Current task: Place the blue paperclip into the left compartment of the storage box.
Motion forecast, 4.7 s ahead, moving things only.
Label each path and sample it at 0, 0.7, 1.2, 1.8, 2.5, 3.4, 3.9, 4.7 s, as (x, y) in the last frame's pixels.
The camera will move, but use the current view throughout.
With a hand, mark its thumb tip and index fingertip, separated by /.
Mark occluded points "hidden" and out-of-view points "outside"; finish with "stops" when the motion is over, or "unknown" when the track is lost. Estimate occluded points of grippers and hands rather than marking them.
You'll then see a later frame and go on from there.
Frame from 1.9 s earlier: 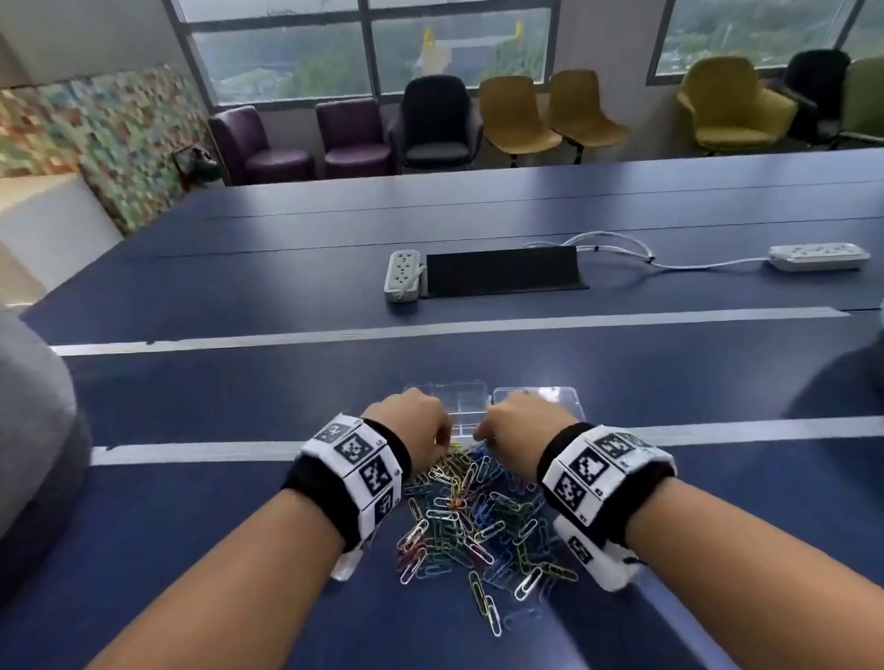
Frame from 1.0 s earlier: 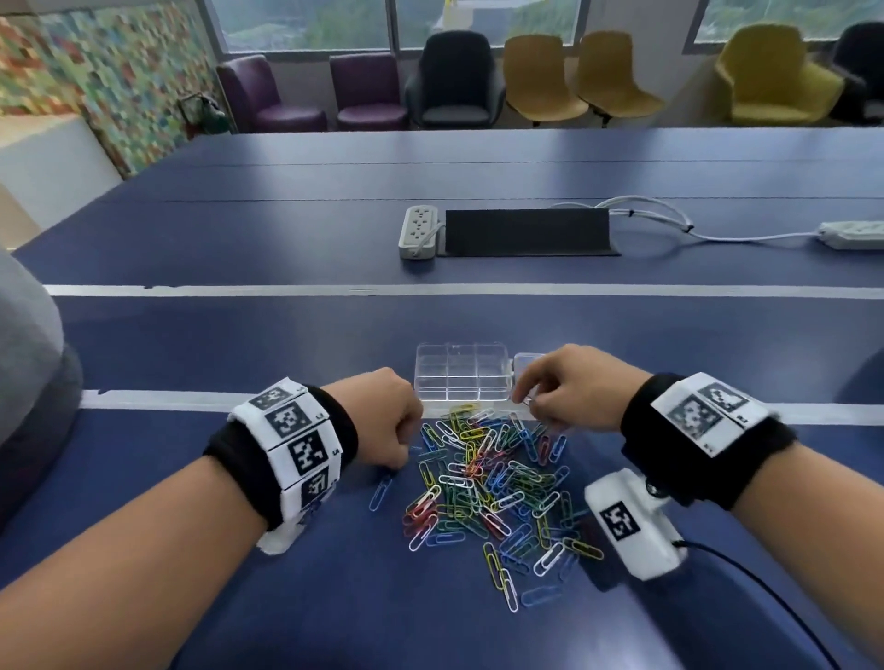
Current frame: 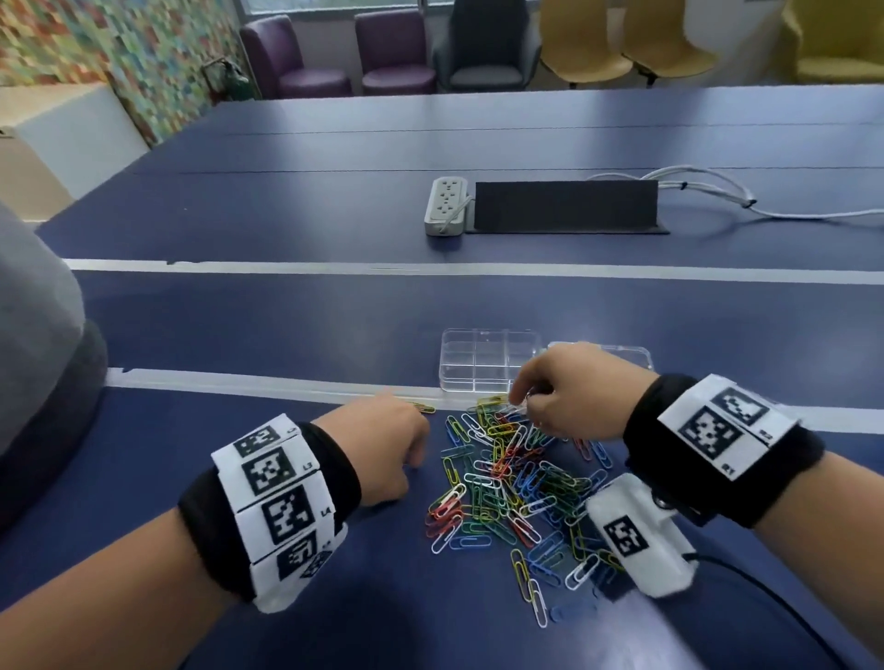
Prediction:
left hand: (405, 454)/(425, 452) (445, 349)/(466, 306) (466, 357)/(472, 355) (455, 434)/(454, 422) (445, 422)/(469, 412) (441, 406)/(462, 418) (535, 469)/(521, 453) (512, 421)/(527, 426)
right hand: (526, 391)/(504, 407) (459, 351)/(454, 337) (525, 344)/(503, 360) (521, 408)/(540, 425) (540, 445)/(533, 424) (554, 406)/(539, 409) (567, 411)/(548, 406) (554, 437)/(528, 445)

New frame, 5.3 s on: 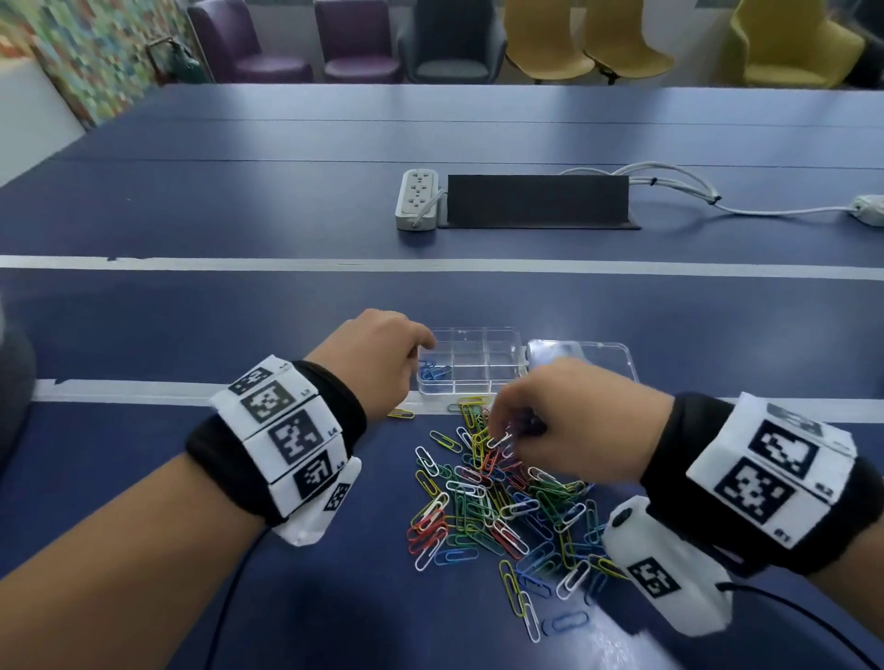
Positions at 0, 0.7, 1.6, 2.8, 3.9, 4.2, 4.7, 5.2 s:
left hand: (415, 347)/(439, 340) (409, 353)/(426, 298) (501, 424)/(480, 428) (486, 455)/(476, 464) (528, 462)/(534, 445) (452, 367)/(473, 358) (432, 357)/(448, 312) (418, 343)/(432, 297)
right hand: (510, 436)/(481, 441) (423, 341)/(407, 323) (566, 446)/(573, 432) (575, 456)/(560, 476) (583, 477)/(569, 463) (515, 383)/(506, 397) (447, 343)/(439, 344) (436, 318)/(426, 334)

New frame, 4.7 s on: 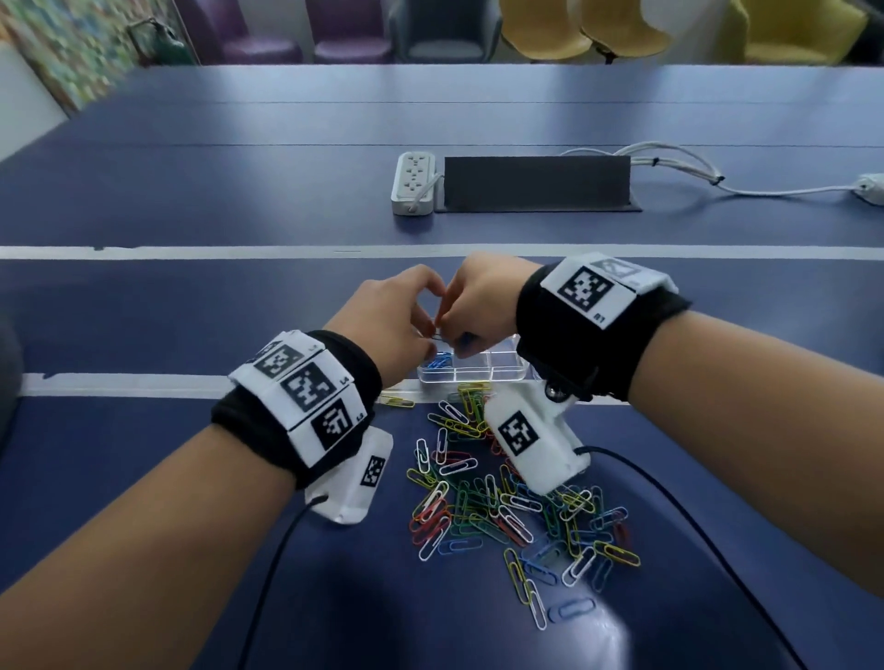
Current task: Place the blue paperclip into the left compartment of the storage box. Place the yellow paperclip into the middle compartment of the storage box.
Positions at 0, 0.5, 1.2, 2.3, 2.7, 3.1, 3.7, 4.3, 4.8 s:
left hand: (433, 345)/(449, 298) (418, 330)/(432, 283) (440, 371)/(444, 350) (474, 524)/(455, 529) (503, 525)/(540, 521) (552, 529)/(528, 512) (549, 538)/(525, 526) (541, 529)/(528, 526) (531, 460)/(527, 471)
right hand: (447, 330)/(440, 332) (436, 305)/(426, 322) (470, 347)/(434, 353) (544, 561)/(560, 559) (602, 593)/(542, 585) (566, 628)/(556, 593) (623, 529)/(590, 533) (563, 496)/(561, 499) (573, 496)/(586, 496)

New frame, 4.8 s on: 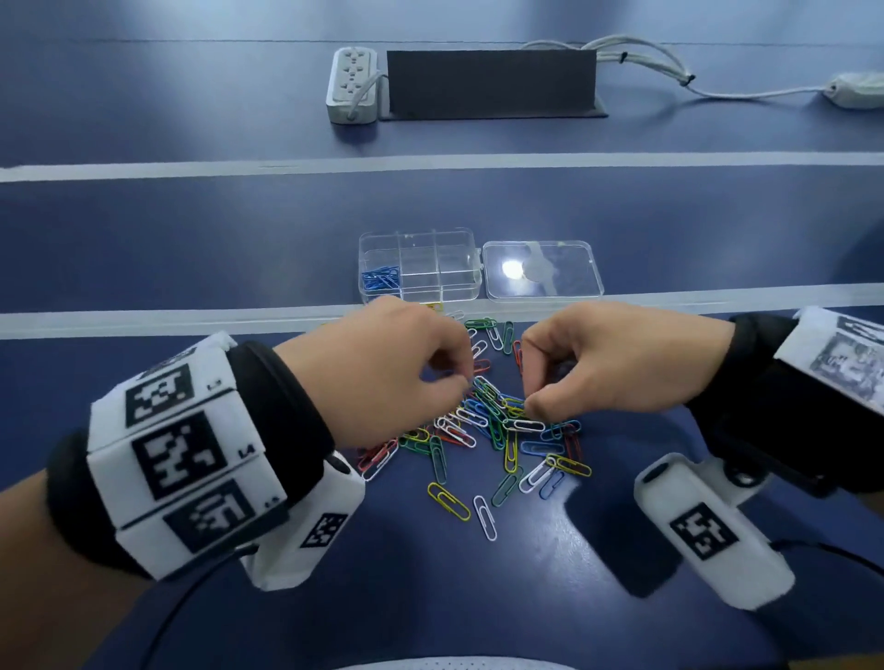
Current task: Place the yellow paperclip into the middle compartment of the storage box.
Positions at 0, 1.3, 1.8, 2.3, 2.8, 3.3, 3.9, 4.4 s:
left hand: (476, 374)/(472, 385) (407, 249)/(429, 179) (405, 240)/(417, 194) (483, 389)/(460, 385) (491, 384)/(484, 379) (484, 381)/(499, 381) (483, 373)/(517, 379) (482, 417)/(489, 415)
right hand: (522, 409)/(534, 407) (419, 250)/(420, 249) (455, 251)/(447, 257) (469, 401)/(501, 393) (509, 378)/(511, 377) (538, 355)/(507, 365) (550, 422)/(553, 429) (550, 428)/(565, 435)

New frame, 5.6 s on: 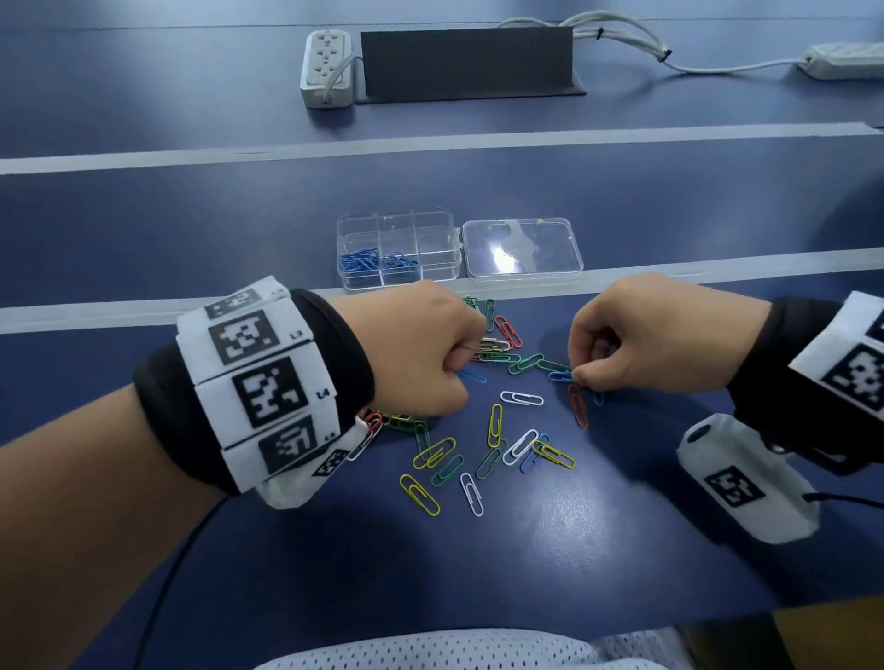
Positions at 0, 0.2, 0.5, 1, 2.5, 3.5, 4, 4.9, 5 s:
blue paperclip: (561, 376) (557, 368) (485, 268) (410, 239) hidden hidden hidden hidden hidden
left hand: (454, 382)/(446, 367) (442, 362)/(434, 354) (396, 271)/(401, 266) (378, 219)/(391, 190) (465, 368)/(457, 372) (342, 352)/(357, 320) (306, 306)/(306, 286) (352, 301)/(351, 311) (357, 304)/(356, 310)
right hand: (572, 371)/(581, 379) (585, 375)/(586, 379) (503, 271)/(466, 273) (398, 223)/(384, 223) (527, 482)/(522, 471) (461, 321)/(457, 330) (385, 225)/(379, 234) (411, 283)/(401, 288) (416, 276)/(396, 288)

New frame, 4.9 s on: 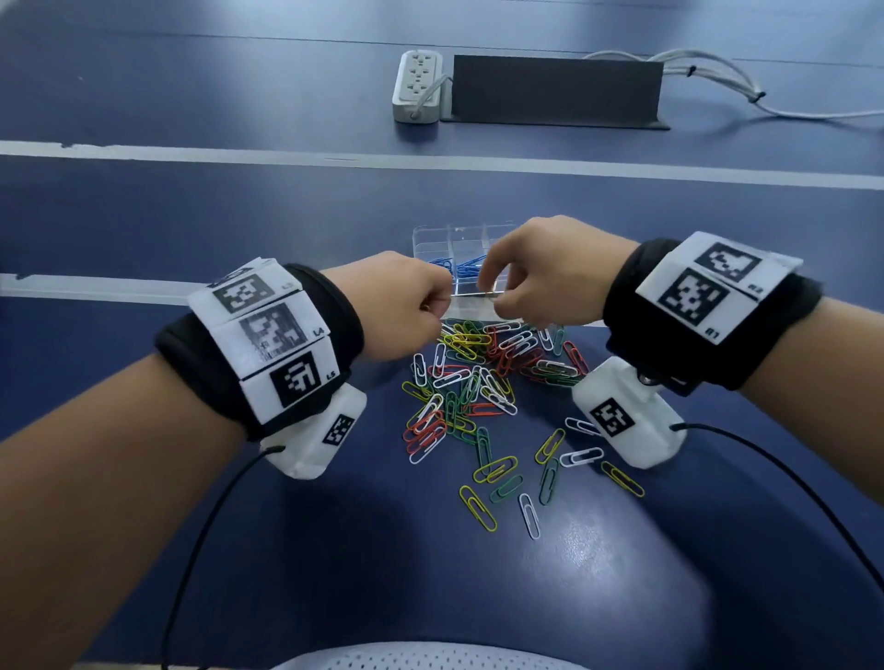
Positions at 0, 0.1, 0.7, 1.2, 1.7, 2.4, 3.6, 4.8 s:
bunch of yellow paperclips: (466, 334) (466, 334) (481, 337) (463, 327) (486, 302) (512, 273) stops
left hand: (430, 310)/(431, 319) (434, 313)/(434, 319) (442, 340)/(427, 338) (420, 307)/(441, 315) (441, 289)/(457, 303) (525, 248)/(543, 175) (425, 398)/(421, 372) (445, 383)/(447, 359)
right hand: (489, 299)/(476, 303) (494, 293)/(472, 302) (480, 320)/(459, 324) (459, 329)/(441, 342) (508, 265)/(484, 276) (534, 215)/(512, 191) (473, 331)/(492, 334) (505, 344)/(498, 361)

